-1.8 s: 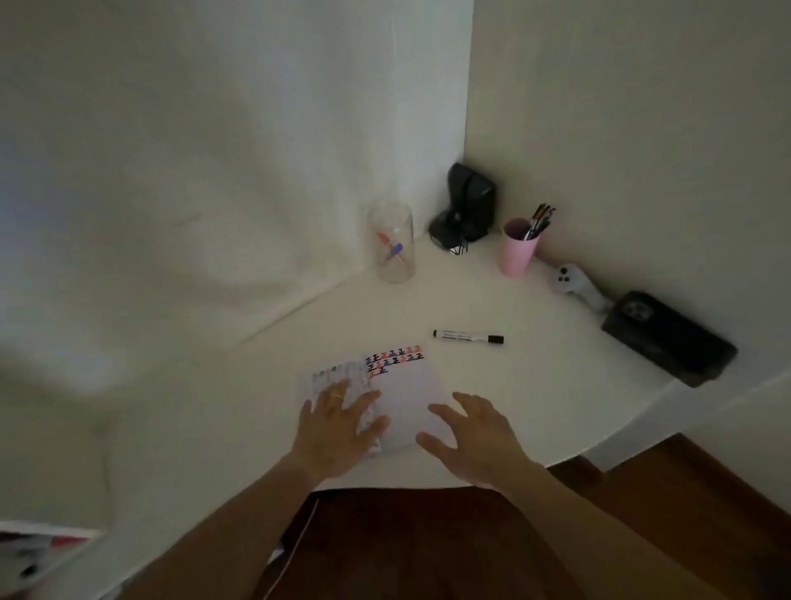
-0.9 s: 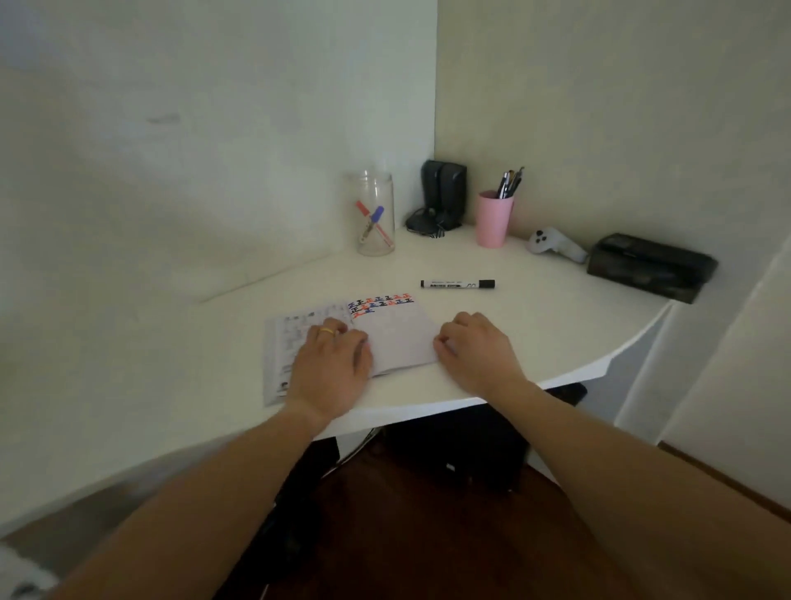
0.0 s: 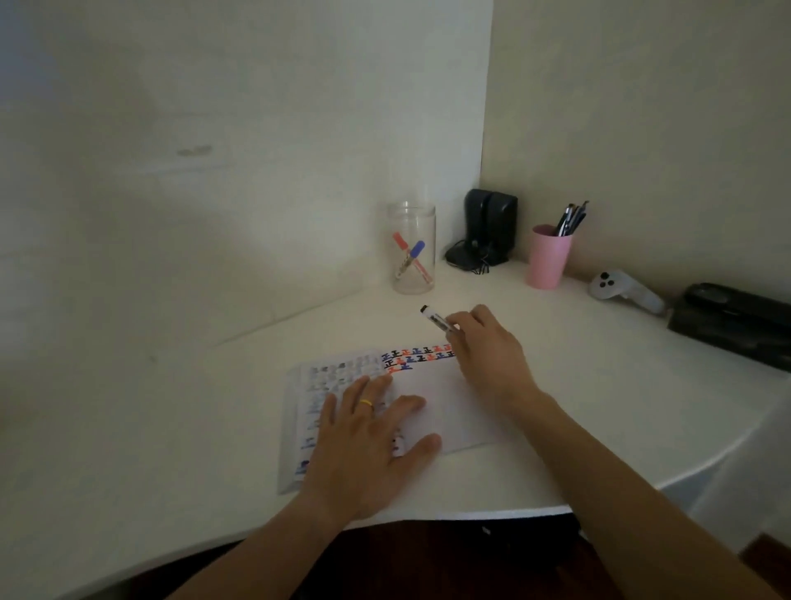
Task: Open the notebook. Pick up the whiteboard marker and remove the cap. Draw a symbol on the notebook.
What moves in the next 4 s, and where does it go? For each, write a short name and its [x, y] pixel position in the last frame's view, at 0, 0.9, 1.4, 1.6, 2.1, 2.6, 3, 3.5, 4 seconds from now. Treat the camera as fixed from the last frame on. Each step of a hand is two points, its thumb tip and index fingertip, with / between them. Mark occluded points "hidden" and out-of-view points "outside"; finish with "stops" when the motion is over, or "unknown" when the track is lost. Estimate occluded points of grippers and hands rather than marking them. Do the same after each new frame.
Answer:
black whiteboard marker: [447, 327] [420, 313] [428, 316] [427, 316] [486, 278] [458, 309] [467, 335] stops
black marker cap: [501, 341] [421, 348] [387, 329] [390, 337] [370, 330] [384, 361] [378, 367] stops
left hand: [436, 435]/[420, 397] [363, 316]/[380, 328] [384, 332]/[375, 327] [389, 329]/[382, 339] [366, 319]/[360, 356] [390, 356]/[400, 351] stops
right hand: [453, 331]/[451, 323] [408, 309]/[402, 314] [408, 319]/[401, 317] [406, 315]/[402, 325] [467, 272]/[462, 283] [422, 319]/[420, 321] [426, 351]/[429, 352] stops

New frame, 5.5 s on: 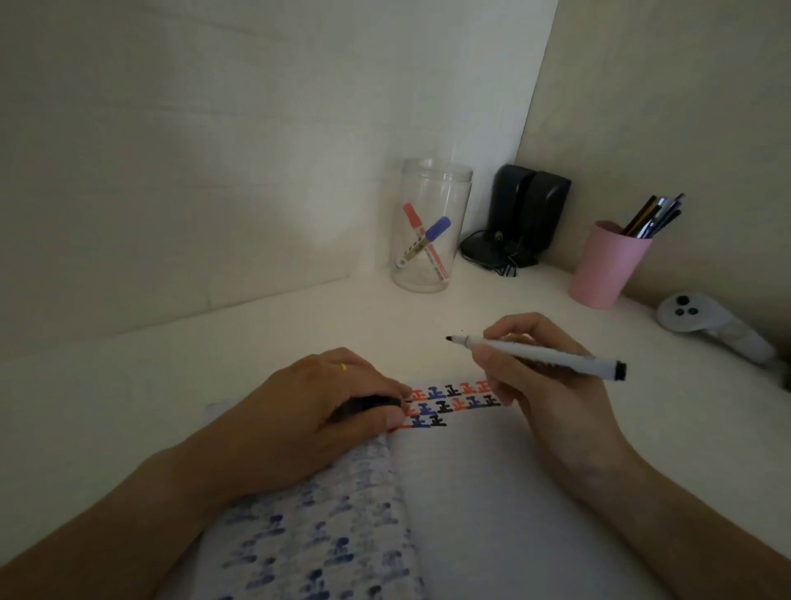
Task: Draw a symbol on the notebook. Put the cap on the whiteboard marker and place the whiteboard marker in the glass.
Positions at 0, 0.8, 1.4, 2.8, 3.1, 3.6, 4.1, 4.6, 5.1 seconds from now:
black whiteboard marker: [539, 355] [492, 336] [473, 353] [432, 413] [461, 413] [469, 146] [432, 190] [422, 240] [422, 240]
black marker cap: [371, 405] [361, 336] [371, 346] [392, 340] [452, 340] [503, 83] [447, 145] [441, 212] [441, 212]
left hand: [403, 407]/[418, 397] [356, 341]/[371, 308] [365, 358]/[368, 334] [390, 322]/[408, 335] [358, 346]/[348, 335] [353, 348]/[330, 319] [352, 354]/[328, 354] [351, 355]/[327, 353] [413, 439]/[396, 389]
right hand: [483, 350]/[481, 341] [516, 345]/[496, 331] [504, 366]/[475, 344] [443, 424]/[436, 358] [461, 402]/[446, 325] [480, 144]/[514, 73] [448, 160]/[451, 136] [455, 149]/[456, 155] [454, 439]/[449, 399]

